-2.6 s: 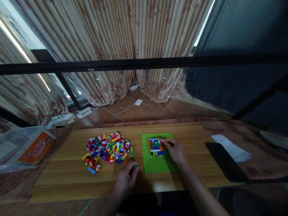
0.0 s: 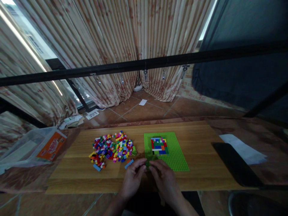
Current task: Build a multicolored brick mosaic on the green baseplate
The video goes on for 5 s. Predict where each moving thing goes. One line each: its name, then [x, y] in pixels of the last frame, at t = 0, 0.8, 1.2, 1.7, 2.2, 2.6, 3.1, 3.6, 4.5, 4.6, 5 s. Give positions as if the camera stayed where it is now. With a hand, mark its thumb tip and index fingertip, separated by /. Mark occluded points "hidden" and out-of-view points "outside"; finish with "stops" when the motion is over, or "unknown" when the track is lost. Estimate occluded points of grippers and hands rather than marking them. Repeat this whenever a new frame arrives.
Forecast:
small green brick: [147, 164] [146, 165] [152, 157] hidden hidden hidden hidden hidden hidden hidden hidden
left hand: [146, 166]/[147, 161] [145, 168]/[147, 167] [145, 167]/[147, 167] [146, 167]/[148, 169] [146, 168]/[149, 170] [146, 168]/[149, 171] [146, 169]/[149, 170] [146, 169]/[150, 170] [145, 168]/[149, 168] [145, 168]/[148, 165] [143, 167]/[146, 160]
right hand: [150, 168]/[146, 165] [149, 166]/[145, 166] [153, 159]/[150, 157] [156, 142]/[155, 143] [156, 141]/[153, 140] [156, 140]/[155, 139] [156, 140]/[155, 138] [155, 139]/[154, 139] [157, 144]/[156, 142] [155, 152]/[153, 149] [146, 167]/[143, 165]

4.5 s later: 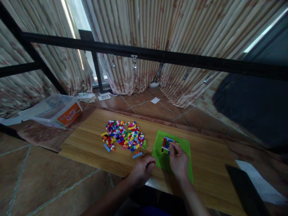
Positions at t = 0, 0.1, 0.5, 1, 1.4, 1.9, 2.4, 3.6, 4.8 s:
left hand: [155, 164]/[158, 165] [154, 163]/[157, 162] [152, 162]/[156, 156] [154, 163]/[157, 158] [154, 164]/[157, 159] [155, 164]/[158, 160] [155, 164]/[159, 161] [134, 160]/[137, 155] [113, 150]/[116, 148]
right hand: [172, 146]/[169, 143] [169, 152]/[165, 149] [157, 163]/[152, 160] [167, 154]/[163, 153] [171, 142]/[169, 142] [170, 140]/[168, 142] [170, 143]/[167, 142] [185, 160]/[183, 157] [184, 161]/[182, 158]

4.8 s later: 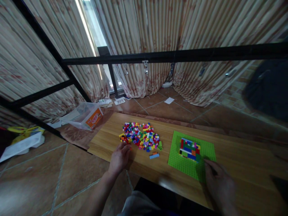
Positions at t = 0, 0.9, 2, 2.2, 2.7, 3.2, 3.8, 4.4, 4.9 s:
small dark brick: hidden hidden [123, 138] [125, 138] [141, 146] [164, 172] [169, 173] [189, 143] [188, 143]
small orange brick: hidden hidden hidden hidden hidden hidden [165, 175] [142, 148] [142, 148]
left hand: [130, 149]/[133, 148] [140, 151]/[144, 149] [124, 140]/[125, 136] [125, 140]/[125, 135] [143, 149]/[143, 143] [166, 178]/[168, 167] [166, 179]/[168, 174] [144, 149]/[145, 147] [144, 149]/[145, 147]
right hand: [207, 166]/[204, 161] [206, 166]/[204, 161] [206, 166]/[205, 162] [207, 166]/[204, 162] [203, 165]/[201, 160] [167, 176]/[162, 172] [170, 173]/[167, 178] [191, 142]/[188, 143] [190, 142]/[187, 144]

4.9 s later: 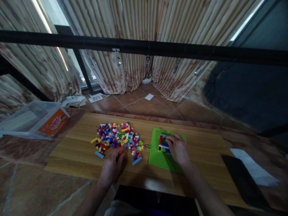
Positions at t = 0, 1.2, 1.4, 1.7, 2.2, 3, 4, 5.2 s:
small orange brick: [121, 152] [121, 152] [121, 152] [121, 152] [121, 152] hidden hidden [127, 159]
left hand: [123, 154]/[124, 151] [123, 154]/[124, 151] [123, 154]/[124, 151] [123, 155]/[125, 151] [123, 155]/[125, 150] [129, 164]/[132, 157] [127, 163]/[130, 154] [127, 163]/[129, 159]
right hand: [167, 139]/[165, 140] [166, 136]/[166, 136] [166, 136]/[166, 136] [171, 136]/[169, 136] [155, 163]/[151, 159] [135, 160]/[134, 157] [137, 159]/[133, 160] [169, 145]/[165, 143]

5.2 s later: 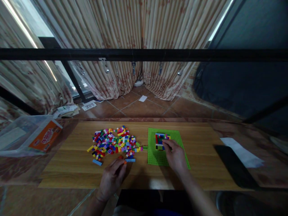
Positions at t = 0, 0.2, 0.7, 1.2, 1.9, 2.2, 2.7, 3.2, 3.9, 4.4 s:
small orange brick: [125, 163] [125, 161] [125, 162] [125, 162] [125, 161] [125, 161] [126, 164] [136, 158] [161, 139] [160, 138]
right hand: [165, 143]/[161, 142] [162, 139]/[158, 139] [161, 138]/[157, 137] [161, 137]/[159, 136] [160, 140]/[158, 138] [135, 163]/[129, 161] [128, 164]/[124, 165] [138, 159]/[134, 160] [163, 139]/[160, 139] [162, 139]/[160, 141]

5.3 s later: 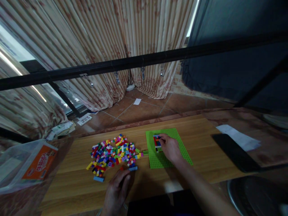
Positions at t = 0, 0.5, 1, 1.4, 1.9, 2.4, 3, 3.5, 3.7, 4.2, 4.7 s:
small pink brick: hidden hidden hidden hidden [134, 161] [140, 167] [143, 165] [162, 143] [161, 141] stops
right hand: [161, 139]/[158, 136] [160, 139]/[159, 136] [162, 138]/[159, 137] [145, 157]/[141, 158] [135, 162]/[133, 161] [140, 167]/[140, 168] [144, 168]/[143, 171] [163, 144]/[161, 144] [163, 140]/[161, 141] stops

